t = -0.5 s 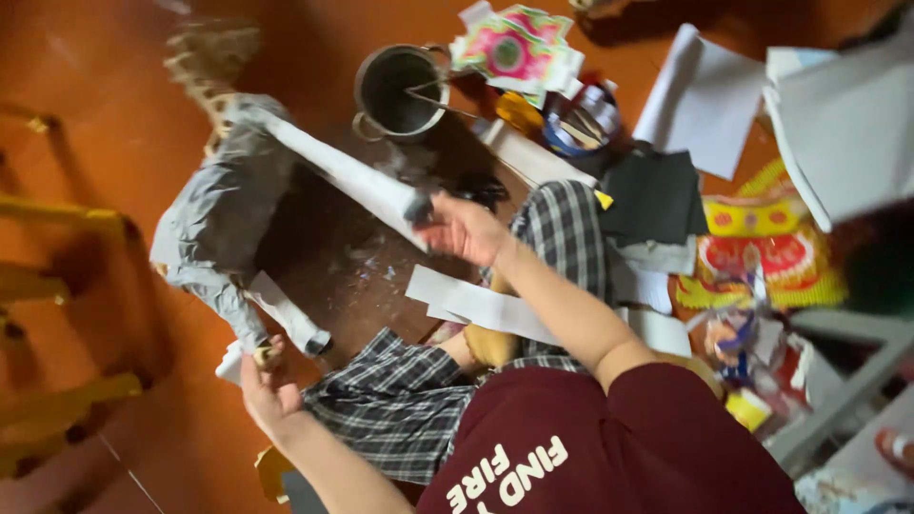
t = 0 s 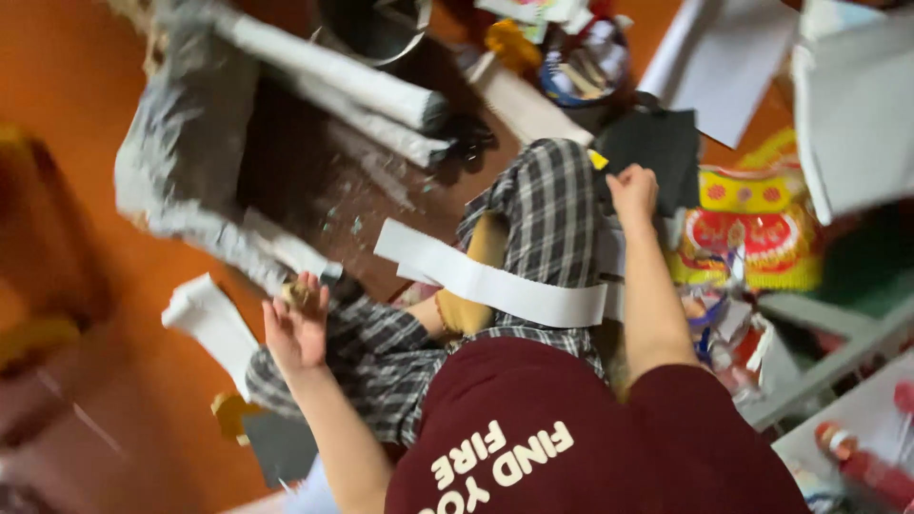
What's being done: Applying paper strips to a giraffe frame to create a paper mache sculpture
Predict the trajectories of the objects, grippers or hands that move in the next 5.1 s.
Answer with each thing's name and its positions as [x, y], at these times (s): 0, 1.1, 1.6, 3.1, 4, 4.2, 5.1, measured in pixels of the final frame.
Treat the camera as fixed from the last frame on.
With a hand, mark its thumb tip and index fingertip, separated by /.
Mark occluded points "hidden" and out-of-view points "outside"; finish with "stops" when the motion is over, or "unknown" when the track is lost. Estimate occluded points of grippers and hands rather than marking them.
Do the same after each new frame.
paper-covered giraffe frame: [186, 126] [202, 240] [204, 137] stops
long folded black paper sheet: [651, 154] [605, 181] [600, 169] [712, 70] [357, 250] [365, 263] [380, 274]
left hand: [264, 299]/[282, 282] [281, 278]/[287, 263] [308, 308]/[329, 269] [398, 270]/[380, 240] [330, 299]/[320, 287] [323, 299]/[313, 278] [330, 305]/[322, 289]
right hand: [606, 177]/[620, 175] [639, 182]/[639, 177] [629, 170]/[627, 163] [608, 176]/[605, 151] [388, 197]/[382, 169] [401, 190]/[413, 189] [588, 273]/[587, 283]

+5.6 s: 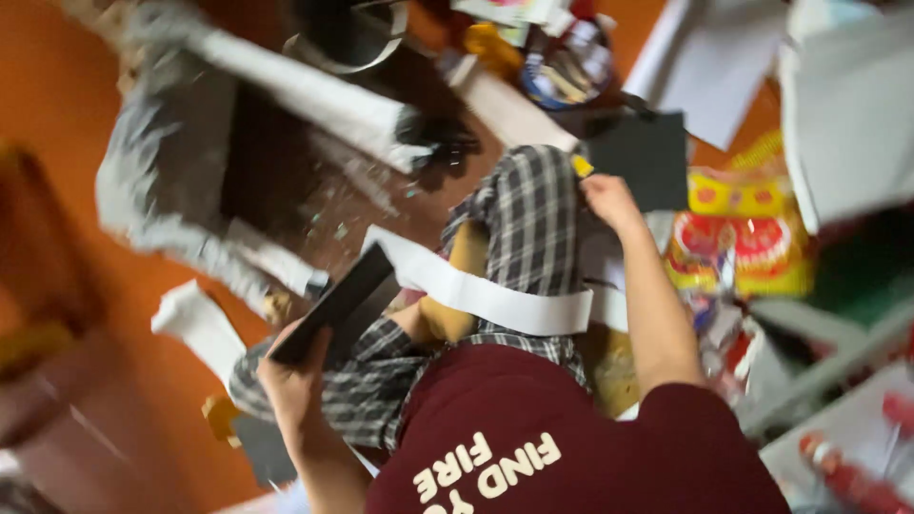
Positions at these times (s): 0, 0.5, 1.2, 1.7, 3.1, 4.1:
long folded black paper sheet: [338, 304] [395, 330] [355, 256] [380, 198] [331, 240] [277, 232]
left hand: [328, 335]/[318, 321] [377, 359]/[373, 337] [326, 290]/[326, 279] [399, 260]/[361, 227] [279, 316]/[281, 308] [216, 337]/[217, 329]
right hand: [584, 194]/[577, 194] [471, 155]/[452, 126] [464, 266]/[440, 248] [407, 246]/[400, 219] [443, 168]/[434, 152] [493, 120]/[480, 98]

